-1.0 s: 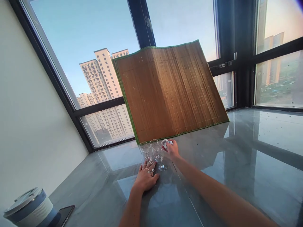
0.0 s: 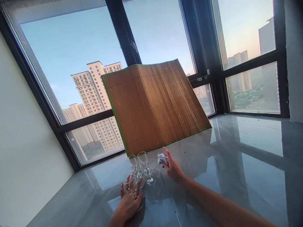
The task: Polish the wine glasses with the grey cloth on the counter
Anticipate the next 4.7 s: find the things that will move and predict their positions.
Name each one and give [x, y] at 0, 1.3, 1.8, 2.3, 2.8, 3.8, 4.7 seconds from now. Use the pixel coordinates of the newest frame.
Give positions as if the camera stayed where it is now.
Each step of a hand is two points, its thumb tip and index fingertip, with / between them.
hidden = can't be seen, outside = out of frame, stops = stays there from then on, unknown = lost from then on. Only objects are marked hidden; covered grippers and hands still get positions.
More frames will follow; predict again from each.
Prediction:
grey cloth: [163, 160] [164, 157] [164, 156] [167, 152] [170, 150] [161, 157] [173, 165]
clear wine glass: [132, 187] [127, 182] [112, 172] [161, 167] [162, 164] [161, 165] [169, 168]
left hand: [141, 193]/[141, 180] [130, 205]/[135, 192] [115, 181]/[118, 179] [169, 170]/[166, 178] [166, 170]/[163, 175] [167, 173]/[164, 175] [163, 177]/[167, 180]
right hand: [164, 162]/[163, 148] [164, 160]/[164, 148] [165, 160]/[164, 149] [168, 154]/[169, 145] [172, 153]/[172, 142] [167, 165]/[159, 157] [172, 154]/[166, 156]

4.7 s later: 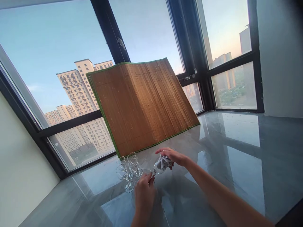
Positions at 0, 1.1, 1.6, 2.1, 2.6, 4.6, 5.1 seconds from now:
grey cloth: [162, 164] [155, 167] [155, 166] [163, 157] [164, 156] [141, 180] [151, 158]
clear wine glass: [159, 168] [146, 160] [152, 157] [160, 153] [160, 152] [158, 149] [158, 149]
clear wine glass: hidden hidden hidden [137, 176] [136, 175] hidden [144, 167]
left hand: [152, 178]/[156, 180] [149, 168]/[149, 168] [149, 170]/[150, 164] [143, 177]/[140, 178] [141, 175]/[136, 173] unknown
right hand: [161, 154]/[156, 155] [154, 164]/[150, 158] [150, 165]/[151, 156] [162, 159]/[160, 149] [164, 156]/[163, 149] [144, 189]/[139, 169] [152, 160]/[151, 146]

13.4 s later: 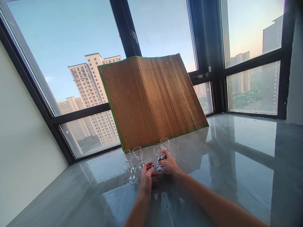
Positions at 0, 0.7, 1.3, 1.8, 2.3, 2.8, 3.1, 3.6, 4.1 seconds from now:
grey cloth: [161, 163] [164, 164] [165, 173] [165, 172] [164, 172] [164, 171] [161, 165] [161, 166] [159, 174]
clear wine glass: [159, 154] [159, 154] [159, 153] [158, 153] [158, 151] [158, 151] [158, 150] [157, 147] [157, 147]
clear wine glass: [129, 169] [129, 169] [129, 169] [129, 169] [129, 169] [129, 167] [132, 168] [135, 166] [137, 166]
left hand: [153, 166]/[152, 164] [151, 166]/[152, 165] [125, 164]/[112, 162] [122, 167]/[114, 170] [118, 171]/[123, 169] [121, 168]/[128, 166] [128, 167]/[135, 166] [131, 166]/[138, 165] [133, 165]/[139, 163]
right hand: [161, 162]/[160, 153] [163, 160]/[163, 156] [164, 167]/[164, 170] [163, 166]/[161, 169] [162, 166]/[159, 166] [163, 165]/[160, 163] [163, 165]/[159, 154] [165, 166]/[160, 159] [162, 172]/[155, 162]

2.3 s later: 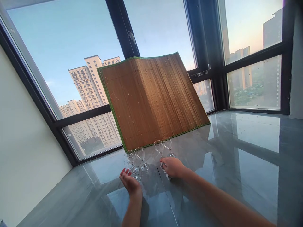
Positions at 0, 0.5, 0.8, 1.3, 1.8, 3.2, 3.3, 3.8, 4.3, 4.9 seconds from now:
grey cloth: [167, 172] [167, 171] [164, 165] [164, 166] [162, 173] [158, 160] [156, 160] [158, 160] stops
clear wine glass: [131, 166] [131, 168] [134, 168] [138, 167] [139, 167] [151, 163] stops
left hand: [121, 172]/[125, 169] [124, 169]/[131, 166] [131, 168]/[138, 166] [134, 167]/[141, 166] [135, 166]/[142, 163] [149, 165]/[150, 162] stops
right hand: [164, 166]/[161, 166] [165, 165]/[162, 163] [166, 165]/[162, 154] [168, 166]/[162, 158] [164, 172]/[158, 162] [157, 163]/[154, 153] [156, 163]/[153, 155] [161, 162]/[157, 147] [161, 162]/[158, 148] [159, 163]/[156, 152]

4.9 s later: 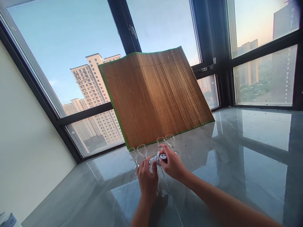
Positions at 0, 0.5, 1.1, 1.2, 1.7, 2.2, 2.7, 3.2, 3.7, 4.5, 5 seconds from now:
grey cloth: [161, 157] [159, 159] [159, 162] [159, 163] [159, 160] [160, 154] [160, 158] [155, 160] [157, 163] [159, 163] [160, 163]
clear wine glass: [154, 160] [154, 162] [154, 164] [154, 163] [154, 162] [153, 159] [153, 160] [151, 161] [152, 163] [146, 161] [151, 160]
left hand: [154, 162]/[151, 158] [154, 162]/[152, 158] [157, 164]/[156, 159] [157, 164]/[156, 159] [156, 163]/[155, 158] [151, 161]/[150, 157] [152, 162]/[151, 158] [149, 161]/[147, 159] [149, 163]/[152, 160] [152, 163]/[146, 156] [167, 169]/[164, 166]
right hand: [162, 160]/[158, 149] [163, 156]/[162, 142] [162, 163]/[162, 148] [162, 163]/[161, 148] [162, 160]/[161, 147] [162, 156]/[163, 141] [162, 159]/[158, 145] [159, 163]/[153, 151] [160, 171]/[152, 156] unknown

